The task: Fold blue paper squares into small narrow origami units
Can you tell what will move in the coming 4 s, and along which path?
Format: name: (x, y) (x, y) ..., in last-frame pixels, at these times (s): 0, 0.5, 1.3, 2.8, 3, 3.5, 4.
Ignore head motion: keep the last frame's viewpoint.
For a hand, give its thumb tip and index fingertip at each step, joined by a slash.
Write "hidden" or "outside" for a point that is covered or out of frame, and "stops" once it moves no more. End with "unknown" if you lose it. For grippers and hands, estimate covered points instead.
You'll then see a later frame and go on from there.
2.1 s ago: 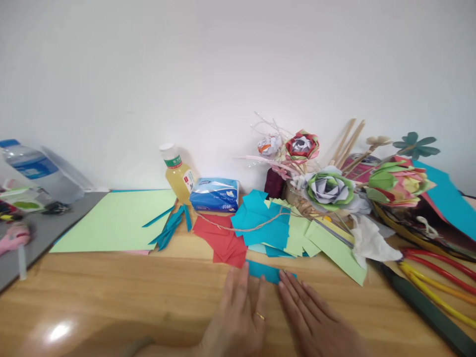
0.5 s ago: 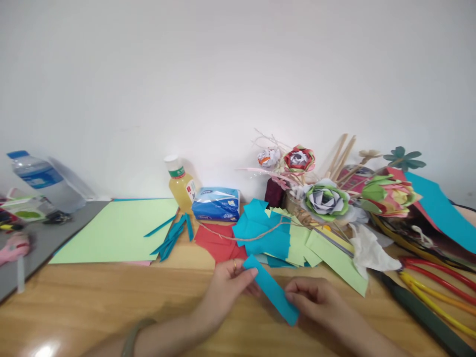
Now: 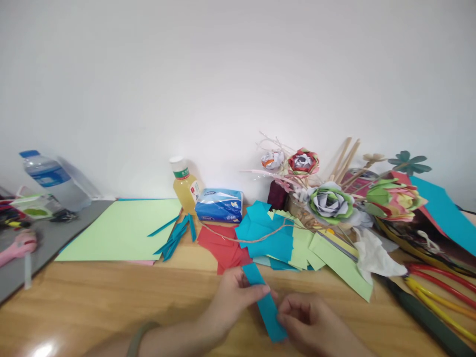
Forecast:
folded blue paper: (265, 302) (273, 304) (282, 278) (268, 291) (269, 293) (270, 302) (277, 292)
left hand: (274, 285)/(266, 288) (284, 312)/(277, 320) (278, 292)/(264, 296) (276, 292)/(274, 281) (278, 295)/(278, 289) (272, 299)/(276, 313) (263, 298)/(281, 279)
right hand: (272, 314)/(284, 331) (283, 290)/(289, 306) (287, 275)/(287, 288) (276, 317)/(290, 332) (282, 327)/(278, 311) (304, 313)/(279, 293) (294, 311)/(281, 308)

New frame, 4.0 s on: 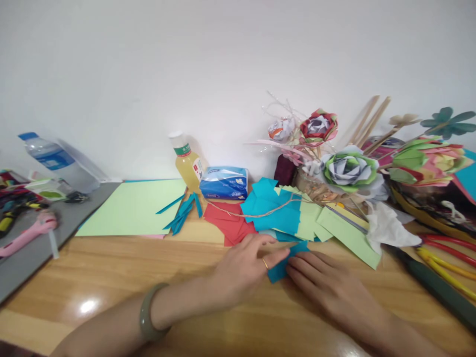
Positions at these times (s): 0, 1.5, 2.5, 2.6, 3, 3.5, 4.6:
left hand: (270, 266)/(288, 249) (267, 263)/(273, 268) (263, 265)/(271, 272) (262, 269)/(268, 275) (260, 274)/(268, 274) (266, 267)/(274, 266) (265, 266)/(267, 270)
right hand: (302, 277)/(288, 275) (285, 278)/(285, 282) (280, 272)/(282, 281) (281, 269)/(282, 280) (279, 284)/(280, 281) (282, 276)/(283, 287) (282, 269)/(280, 277)

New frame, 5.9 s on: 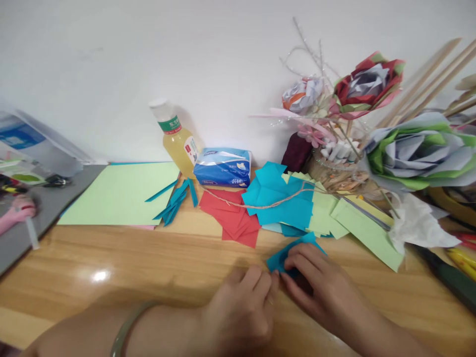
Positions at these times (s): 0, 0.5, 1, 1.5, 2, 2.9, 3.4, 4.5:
folded blue paper: (294, 253) (292, 253) (292, 252) (291, 251) (292, 251) (295, 256) (296, 256) (292, 289)
left hand: (269, 294)/(276, 275) (269, 294)/(273, 272) (269, 292)/(272, 274) (269, 291)/(274, 270) (269, 289)/(277, 265) (268, 291)/(277, 269) (267, 292)/(276, 269) (275, 279)/(272, 271)
right hand: (287, 269)/(287, 275) (287, 271)/(287, 274) (290, 267)/(290, 276) (288, 268)/(290, 277) (289, 267)/(290, 276) (307, 294)/(284, 277) (304, 291)/(284, 275) (310, 340)/(277, 330)

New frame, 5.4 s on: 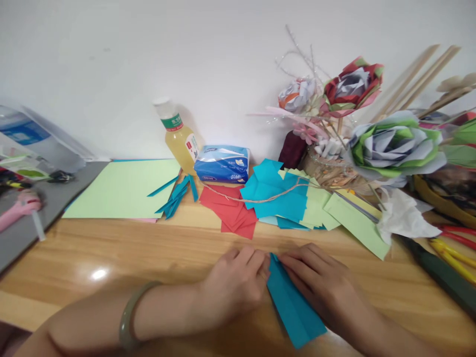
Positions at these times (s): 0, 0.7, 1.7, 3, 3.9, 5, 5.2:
left hand: (268, 266)/(265, 261) (266, 264)/(262, 269) (269, 284)/(266, 275) (270, 285)/(273, 274) (268, 291)/(273, 271) (269, 291)/(275, 269) (269, 275)/(277, 255)
right hand: (292, 268)/(280, 261) (294, 277)/(280, 267) (293, 281)/(280, 276) (293, 277)/(278, 272) (300, 276)/(285, 274) (304, 276)/(292, 280) (316, 297)/(300, 294)

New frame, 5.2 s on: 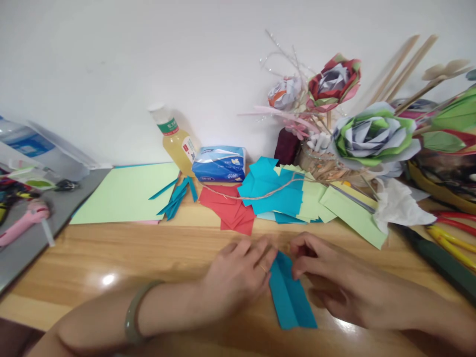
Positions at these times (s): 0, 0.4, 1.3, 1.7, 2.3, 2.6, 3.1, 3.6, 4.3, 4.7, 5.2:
folded blue paper: (291, 293) (284, 253) (278, 242) (281, 241) (281, 240) (281, 240) (280, 238) (279, 237) (279, 237) (280, 237) (287, 241)
left hand: (268, 269)/(275, 249) (271, 269)/(269, 242) (260, 247)/(264, 252) (265, 255)/(267, 255) (271, 261)/(271, 262) (268, 266)/(268, 265) (266, 274)/(270, 271) (266, 275)/(275, 262) (268, 275)/(276, 263) (266, 277)/(272, 268) (263, 262)/(264, 260)
right hand: (313, 287)/(297, 285) (302, 271)/(294, 273) (287, 267)/(278, 267) (284, 264)/(282, 268) (289, 263)/(284, 264) (293, 260)/(287, 260) (286, 252)/(291, 262) (286, 249)/(292, 260) (286, 250)/(291, 260) (291, 248)/(291, 257) (306, 272)/(283, 266)

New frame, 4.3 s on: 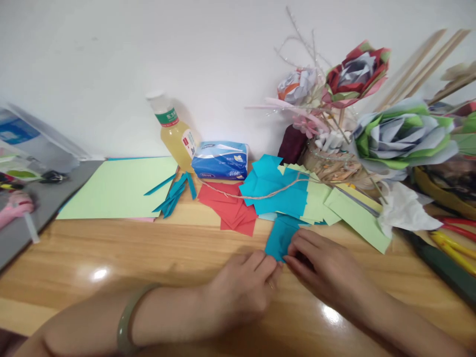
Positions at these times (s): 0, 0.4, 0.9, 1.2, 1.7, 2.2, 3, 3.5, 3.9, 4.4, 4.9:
folded blue paper: (283, 239) (283, 238) (291, 243) (290, 261) (280, 296) (295, 300) (300, 300) stops
left hand: (270, 278)/(278, 265) (268, 280)/(275, 271) (266, 265)/(266, 262) (274, 265)/(268, 255) (277, 270)/(278, 264) (278, 280)/(286, 271) (277, 280)/(287, 270) (277, 278)/(285, 269) (278, 282)/(283, 269) (277, 283)/(284, 269) (277, 284)/(288, 272)
right hand: (290, 253)/(294, 263) (295, 251)/(295, 260) (312, 277)/(288, 270) (297, 330)/(275, 316) (299, 260)/(299, 251) (295, 254)/(289, 248) (302, 265)/(293, 267) (304, 276)/(292, 270) (311, 284)/(293, 274) (311, 283)/(295, 277) (304, 283)/(296, 282)

